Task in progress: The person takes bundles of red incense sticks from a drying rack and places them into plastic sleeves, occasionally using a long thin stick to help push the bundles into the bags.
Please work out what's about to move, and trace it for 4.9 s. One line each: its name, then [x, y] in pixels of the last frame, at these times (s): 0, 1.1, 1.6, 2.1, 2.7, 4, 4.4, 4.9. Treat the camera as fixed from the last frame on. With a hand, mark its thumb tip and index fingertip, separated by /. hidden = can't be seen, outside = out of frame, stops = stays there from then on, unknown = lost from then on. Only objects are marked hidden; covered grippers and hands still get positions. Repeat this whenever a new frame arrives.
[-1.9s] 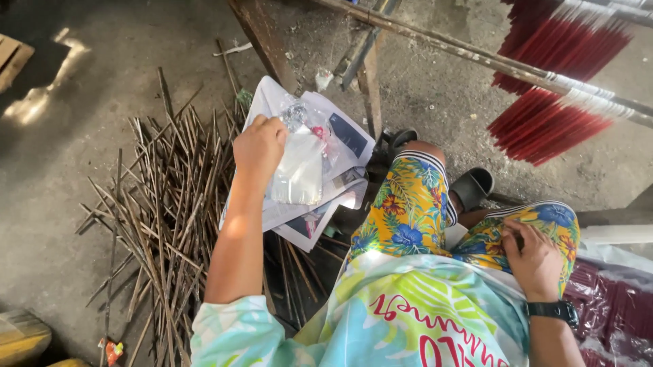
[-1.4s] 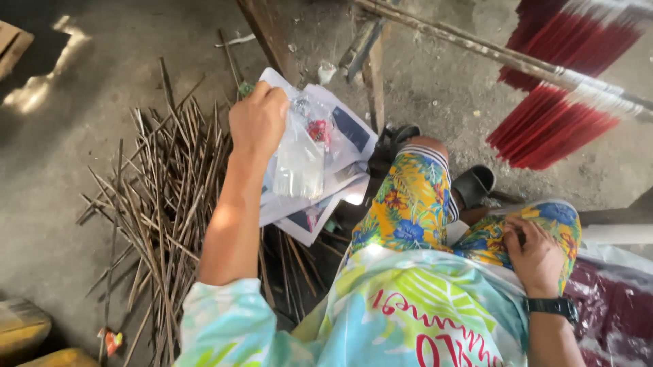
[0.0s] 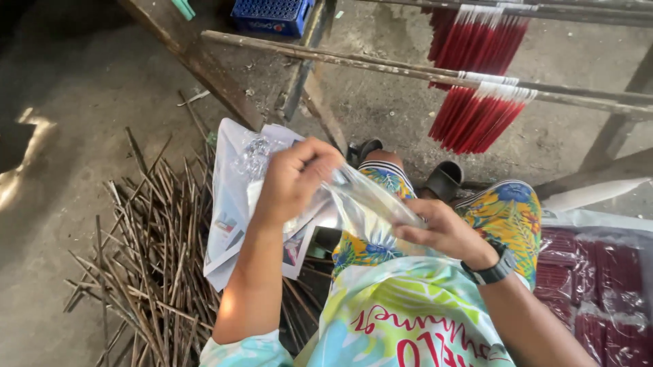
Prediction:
clear plastic sleeve: [365, 199] [432, 167] [450, 197] [454, 213] [445, 218] [450, 227] [449, 219] [460, 202]
bundle of red incense sticks: [477, 118] [477, 118] [477, 118] [477, 118] [492, 112] [488, 160] [487, 151] [491, 144]
left hand: [336, 159]/[341, 164] [488, 224]/[464, 207] [439, 195]/[432, 200] [452, 191]/[448, 191] [499, 98]/[483, 95] [518, 160]/[522, 146] [516, 152]/[516, 142] [509, 154]/[505, 145]
right hand: [394, 233]/[393, 222] [483, 210]/[473, 213] [474, 213]/[482, 214] [488, 206]/[484, 204] [474, 220]/[475, 215] [474, 206]/[468, 205] [477, 207]/[477, 208] [493, 186]/[490, 185]

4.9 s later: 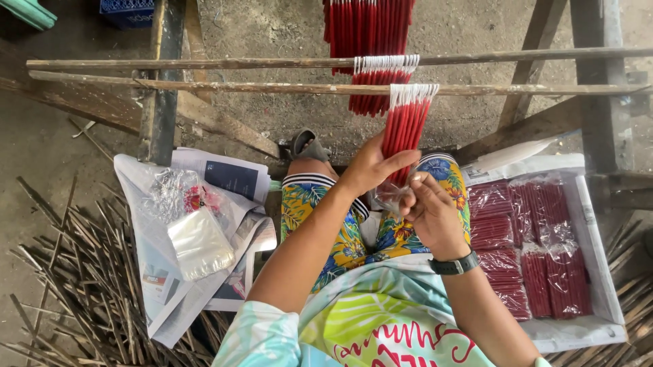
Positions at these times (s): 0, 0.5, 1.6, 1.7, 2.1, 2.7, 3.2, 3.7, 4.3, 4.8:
clear plastic sleeve: [391, 201] [391, 196] [391, 165] [390, 167] [394, 167] [382, 157] [391, 138] [383, 152] [389, 167] [389, 175]
bundle of red incense sticks: [405, 138] [407, 128] [399, 119] [398, 120] [396, 121] [390, 122] [405, 115] [402, 122] stops
bundle of red incense sticks: [375, 87] [375, 87] [375, 87] [375, 87] [375, 87] [375, 87] [375, 92] [359, 115] [351, 145] [346, 114]
long thin wooden rod: [337, 63] [337, 63] [337, 63] [337, 63] [337, 63] [337, 63] [337, 63] [337, 63] [333, 82] [331, 55]
left hand: [418, 156]/[414, 144] [389, 183]/[393, 172] [382, 156]/[383, 149] [385, 159]/[388, 149] [390, 164]/[389, 157] [364, 138]/[363, 139] [397, 87]/[391, 53] [389, 105]/[384, 100] [364, 164]/[376, 150] [367, 108]/[369, 112]
right hand: [416, 182]/[414, 181] [413, 174]/[411, 173] [411, 159]/[408, 148] [411, 159]/[405, 149] [407, 162]/[400, 154] [404, 161]/[396, 156] [405, 153]/[395, 150] [404, 166]/[395, 163] [396, 173]/[389, 170] [389, 185]/[384, 177]

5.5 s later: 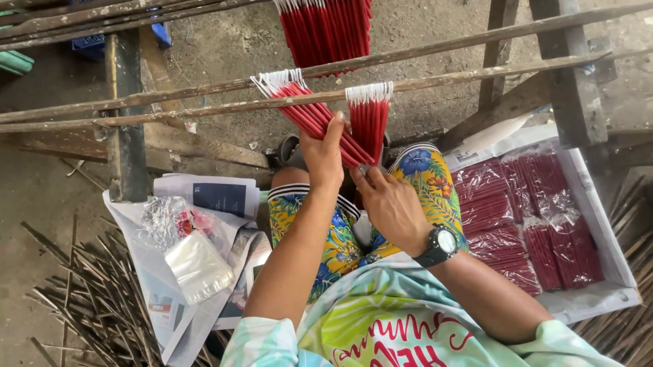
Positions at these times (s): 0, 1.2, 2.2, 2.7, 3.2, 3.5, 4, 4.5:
clear plastic sleeve: [363, 175] [369, 178] [365, 180] [359, 183] [358, 180] [359, 183] [360, 186] [363, 195]
bundle of red incense sticks: [369, 122] [378, 123] [385, 123] stops
bundle of red incense sticks: [316, 120] [331, 125] [351, 124] [354, 128] [355, 124] [356, 125] [359, 127] [357, 131]
left hand: [345, 116]/[329, 113] [356, 121]/[340, 118] [367, 154]/[346, 142] [358, 164]/[350, 160] [368, 159]/[354, 163] [364, 170]/[349, 175] [361, 177]/[349, 177] [359, 186]/[355, 182]
right hand: [363, 189]/[353, 173] [354, 205]/[352, 180] [357, 204]/[350, 187] [363, 207]/[355, 185] [362, 205]/[354, 183] [362, 202]/[354, 187] [370, 209]/[363, 200] [377, 207]/[371, 204]

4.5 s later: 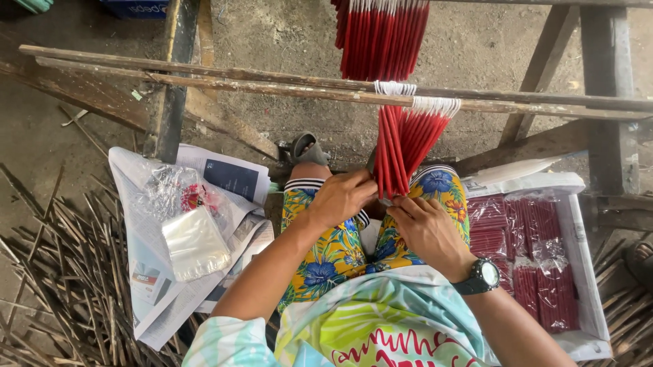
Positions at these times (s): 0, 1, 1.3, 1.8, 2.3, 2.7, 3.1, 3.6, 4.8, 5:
clear plastic sleeve: [384, 204] [384, 207] [387, 208] [386, 206] [388, 206] [389, 206] [382, 203] [387, 197] [381, 183] [386, 178]
bundle of red incense sticks: [391, 141] [391, 143] [393, 141] [392, 140] [396, 139] [400, 137] [398, 134] [399, 133] [401, 130] [405, 129]
left hand: [381, 194]/[378, 190] [386, 196]/[380, 191] [387, 201]/[376, 189] [382, 197]/[381, 187] [389, 201]/[383, 192] [394, 192]/[387, 192] [395, 182]/[380, 186] [391, 172]/[387, 165] [390, 117]/[393, 117] [393, 116]/[395, 113]
right hand: [397, 217]/[390, 214] [403, 213]/[397, 206] [397, 213]/[392, 200] [402, 204]/[396, 196] [400, 197]/[400, 196] [398, 194]/[398, 195] [395, 195]/[396, 194] [400, 190]/[402, 190] [402, 186]/[395, 185] [398, 182]/[396, 184]

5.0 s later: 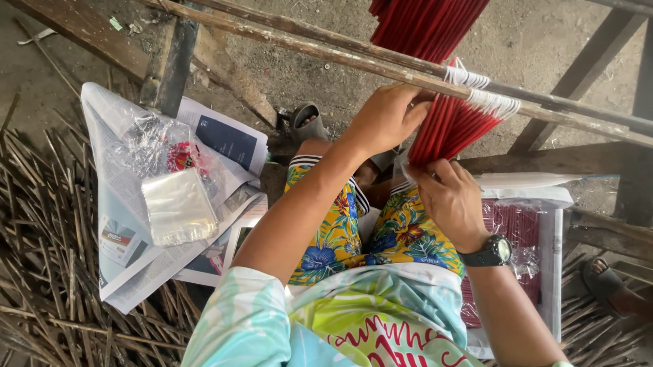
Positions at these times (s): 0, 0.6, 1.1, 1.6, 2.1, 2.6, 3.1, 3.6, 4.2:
clear plastic sleeve: [406, 169] [403, 170] [426, 146] [448, 128] [476, 274] [411, 340] outside [366, 340] [381, 320]
bundle of red incense sticks: [469, 126] [468, 126] [463, 119] [452, 125] [471, 238] [419, 284] [385, 316] [360, 338] [369, 319]
bundle of red incense sticks: [439, 120] [440, 122] [442, 116] [441, 118] [460, 226] [410, 278] [376, 313] [353, 337] [362, 319]
long thin wooden rod: [377, 68] [377, 68] [377, 68] [385, 72] [369, 218] [324, 344] [316, 342] [322, 292] [338, 267]
long thin wooden rod: [374, 52] [374, 52] [374, 52] [384, 56] [365, 208] [319, 341] [307, 339] [84, 323] outside
left hand: [432, 104]/[432, 100] [412, 142]/[415, 135] [407, 124]/[412, 91] [400, 83]/[416, 34] [336, 231]/[338, 231] [297, 354]/[308, 365] outside/[306, 364] [100, 350]/[92, 350] outside
right hand: [419, 176]/[414, 178] [424, 171]/[418, 169] [457, 136]/[452, 134] [508, 108]/[492, 108] [482, 363]/[471, 354] outside outside/[374, 357] [392, 324]/[400, 309] [411, 292]/[417, 280]

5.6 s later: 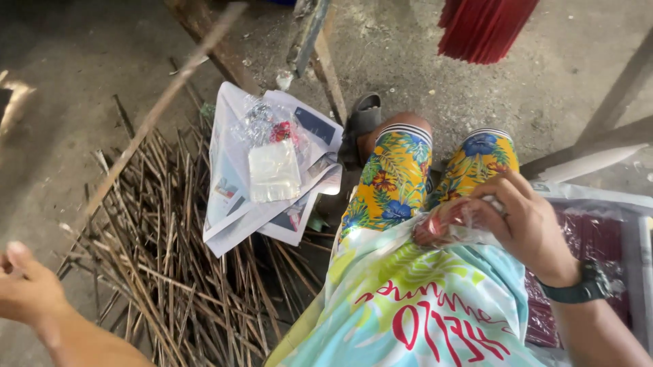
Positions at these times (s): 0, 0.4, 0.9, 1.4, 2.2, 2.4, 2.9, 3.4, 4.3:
clear plastic sleeve: [456, 224] [458, 222] [471, 221] [477, 194] [428, 198] [425, 201] [546, 211] [598, 286] [605, 305]
bundle of red incense sticks: [446, 224] hidden hidden hidden [427, 210] [424, 213] [560, 217] [593, 285] [604, 307]
bundle of red incense sticks: [439, 226] hidden hidden hidden [416, 208] [414, 210] [553, 213] [592, 281] [596, 304]
left hand: [12, 248]/[15, 261] [441, 246]/[463, 219] [477, 238]/[462, 241] [509, 202]/[487, 217] [442, 189]/[416, 182] [457, 197]/[438, 186] [442, 163]/[430, 148] [426, 192]/[419, 168] [420, 178]/[409, 163]
right hand: [475, 202]/[474, 196] [460, 210]/[452, 201] [484, 226]/[486, 209] [436, 257]/[440, 225] [444, 206]/[445, 193] [437, 212]/[441, 207] [570, 208]/[565, 200] [628, 289]/[636, 291] [494, 261]/[499, 255]

